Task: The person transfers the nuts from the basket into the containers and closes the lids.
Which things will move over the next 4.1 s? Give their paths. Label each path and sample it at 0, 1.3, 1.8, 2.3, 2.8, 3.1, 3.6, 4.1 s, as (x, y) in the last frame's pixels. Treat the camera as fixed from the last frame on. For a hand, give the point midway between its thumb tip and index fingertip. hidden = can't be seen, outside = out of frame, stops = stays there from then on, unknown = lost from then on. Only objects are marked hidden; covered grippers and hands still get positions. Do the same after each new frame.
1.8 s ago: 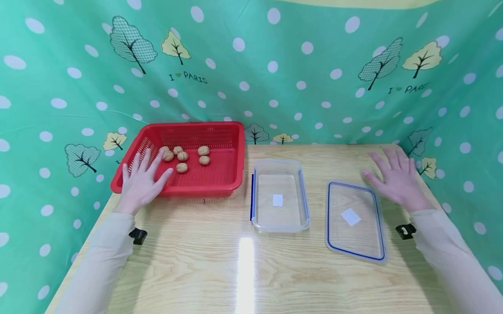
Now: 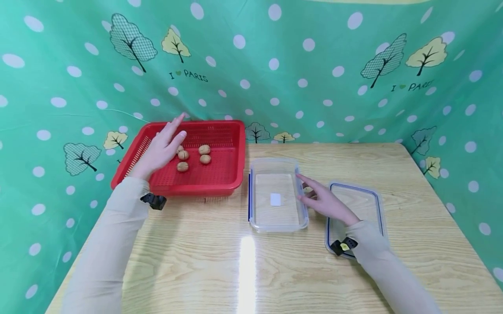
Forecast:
walnut: (205, 159) (205, 159) (205, 159) (207, 165) (211, 154) (208, 148) (218, 141) (226, 136)
left hand: (180, 124) (200, 132) (204, 152) (206, 163) (210, 153) (207, 147) (218, 139) (225, 134)

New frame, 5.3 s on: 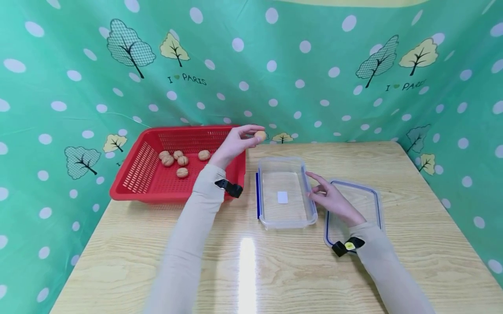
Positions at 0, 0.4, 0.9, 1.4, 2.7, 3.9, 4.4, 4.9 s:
walnut: (260, 136) (283, 145) (296, 156) (294, 164) (297, 200) stops
left hand: (260, 133) (284, 145) (298, 154) (296, 162) (296, 166) (270, 151) (236, 154) (203, 156)

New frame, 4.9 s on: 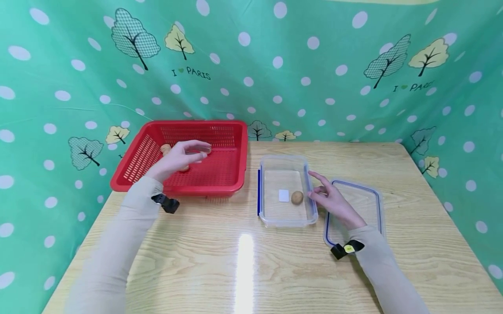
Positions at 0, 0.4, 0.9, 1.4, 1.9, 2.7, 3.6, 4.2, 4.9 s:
walnut: (184, 166) (184, 166) (184, 166) (184, 166) (187, 166) (187, 166) (192, 158) (211, 161) (238, 161)
clear plastic container: (286, 192) (286, 192) (286, 192) (286, 192) (286, 192) (286, 192) (285, 189) (285, 182) (285, 182)
left hand: (204, 151) (187, 155) (181, 159) (184, 167) (183, 172) (185, 165) (190, 157) (209, 158) (238, 158)
right hand: (308, 182) (309, 183) (308, 183) (308, 182) (308, 183) (308, 183) (306, 178) (305, 171) (307, 168)

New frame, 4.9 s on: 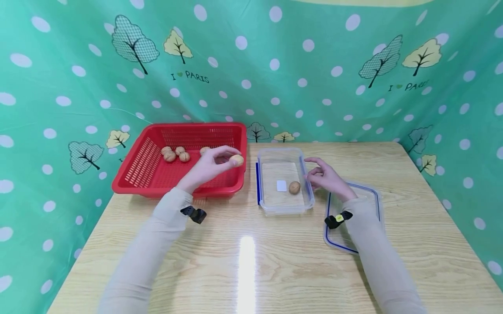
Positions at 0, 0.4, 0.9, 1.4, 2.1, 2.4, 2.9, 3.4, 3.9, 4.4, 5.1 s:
walnut: (237, 160) (252, 161) (270, 167) (289, 182) (299, 194) (299, 199) (292, 202) stops
left hand: (237, 158) (252, 159) (270, 167) (289, 182) (300, 195) (300, 202) (301, 199) (302, 185) (285, 164) (273, 148) (250, 133)

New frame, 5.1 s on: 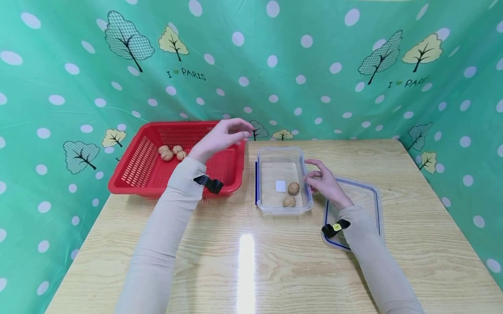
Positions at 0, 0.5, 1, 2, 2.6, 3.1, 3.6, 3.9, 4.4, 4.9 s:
walnut: (203, 150) (203, 150) (203, 150) (203, 150) (203, 150) (206, 151) (212, 153) (214, 155) (217, 147) (213, 138)
left hand: (247, 132) (231, 131) (218, 129) (208, 131) (204, 142) (205, 147) (208, 153) (212, 155) (215, 147) (212, 137)

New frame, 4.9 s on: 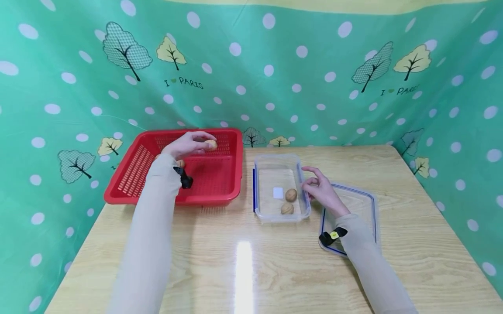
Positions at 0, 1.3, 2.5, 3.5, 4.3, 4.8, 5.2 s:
walnut: (211, 145) (224, 158) (247, 178) (271, 202) (276, 206) stops
left hand: (210, 144) (224, 157) (249, 176) (274, 203) (279, 208) (281, 209) (282, 213)

